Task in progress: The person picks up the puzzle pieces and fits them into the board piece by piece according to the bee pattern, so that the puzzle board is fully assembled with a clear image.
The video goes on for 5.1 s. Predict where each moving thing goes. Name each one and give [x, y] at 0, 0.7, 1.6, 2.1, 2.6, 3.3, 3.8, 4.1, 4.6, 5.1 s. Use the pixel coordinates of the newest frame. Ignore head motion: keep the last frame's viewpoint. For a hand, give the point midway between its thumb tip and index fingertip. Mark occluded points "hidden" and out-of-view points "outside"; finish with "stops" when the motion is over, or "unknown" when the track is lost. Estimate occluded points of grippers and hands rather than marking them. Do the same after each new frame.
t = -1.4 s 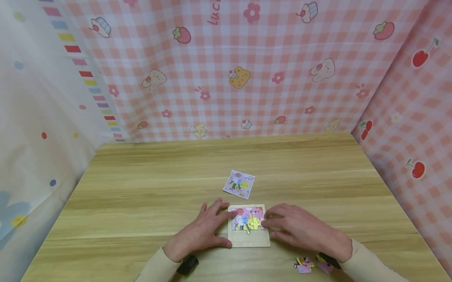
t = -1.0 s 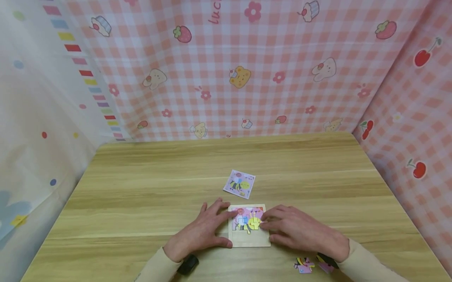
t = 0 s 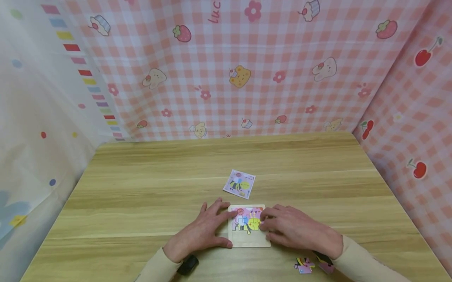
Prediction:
pink edge puzzle piece with bee stripes and legs: [304, 266] [304, 266] [304, 266] [304, 266] [300, 261] [300, 247] stops
pink corner puzzle piece with bee tail: [326, 266] [326, 266] [326, 266] [326, 266] [326, 266] [326, 266] [324, 263] [323, 258] [316, 245] [303, 235]
right hand: [260, 228] [272, 218] [291, 237] [294, 248] [291, 246] [310, 248] [313, 256] [313, 251] [310, 236] [297, 225]

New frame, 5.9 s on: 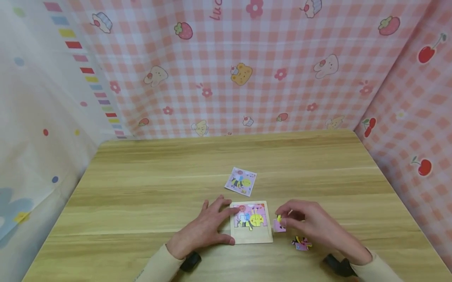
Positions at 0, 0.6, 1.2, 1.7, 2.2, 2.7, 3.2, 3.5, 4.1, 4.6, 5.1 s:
pink corner puzzle piece with bee tail: [280, 224] [258, 225] [247, 227] [242, 227] [240, 229] [240, 232] stops
right hand: [275, 216] [257, 217] [245, 218] [242, 218] [239, 220] [239, 222] [239, 222] [244, 222] [246, 235] [246, 234] [250, 229]

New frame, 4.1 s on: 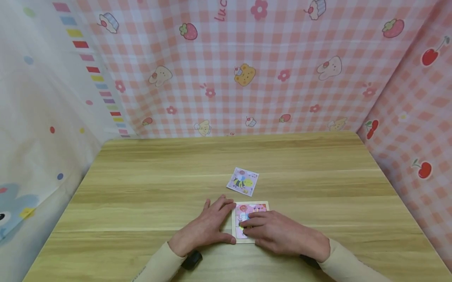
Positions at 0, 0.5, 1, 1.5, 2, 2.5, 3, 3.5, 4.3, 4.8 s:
pink edge puzzle piece with bee stripes and legs: [303, 245] [303, 245] [303, 245] [303, 245] [303, 245] [303, 244] [304, 240] [300, 237] [278, 226] [266, 227]
right hand: [247, 234] [247, 233] [252, 229] [272, 213] [291, 225] [296, 237] [299, 235] [297, 229] [275, 217] [265, 218]

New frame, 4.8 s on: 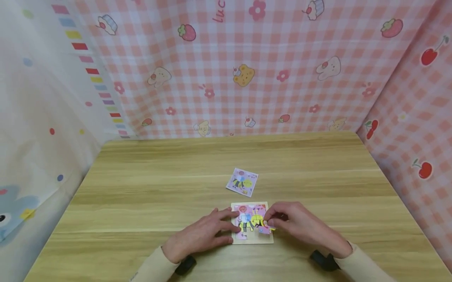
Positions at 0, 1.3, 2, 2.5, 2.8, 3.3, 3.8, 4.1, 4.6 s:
pink edge puzzle piece with bee stripes and legs: [264, 228] [253, 232] stops
right hand: [264, 218] [252, 222] [250, 224] [256, 227] [257, 231] [257, 233] [256, 234] [258, 235] [270, 224]

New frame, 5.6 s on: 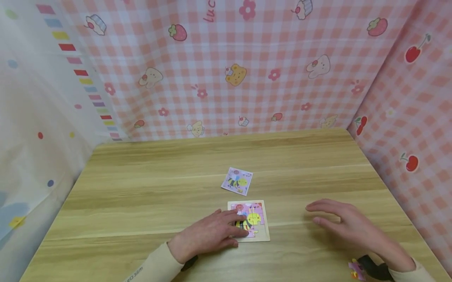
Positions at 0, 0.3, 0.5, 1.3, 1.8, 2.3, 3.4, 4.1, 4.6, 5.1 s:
pink corner puzzle piece with orange spot: [357, 270] [357, 270] [357, 270] [356, 270] [340, 251] [319, 235] [315, 226] [290, 219] [278, 220] [266, 224]
right hand: [304, 212] [316, 216] [324, 222] [334, 241] [321, 229] [306, 220] [307, 222] [285, 212] [274, 212] [263, 214]

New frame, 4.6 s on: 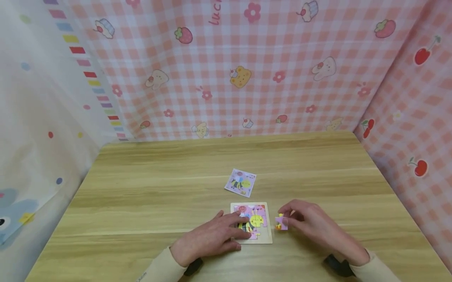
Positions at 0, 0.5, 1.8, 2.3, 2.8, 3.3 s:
pink corner puzzle piece with orange spot: [281, 222] [269, 227] [261, 232] stops
right hand: [278, 215] [266, 216] [260, 223] [267, 229] [267, 240] [266, 241]

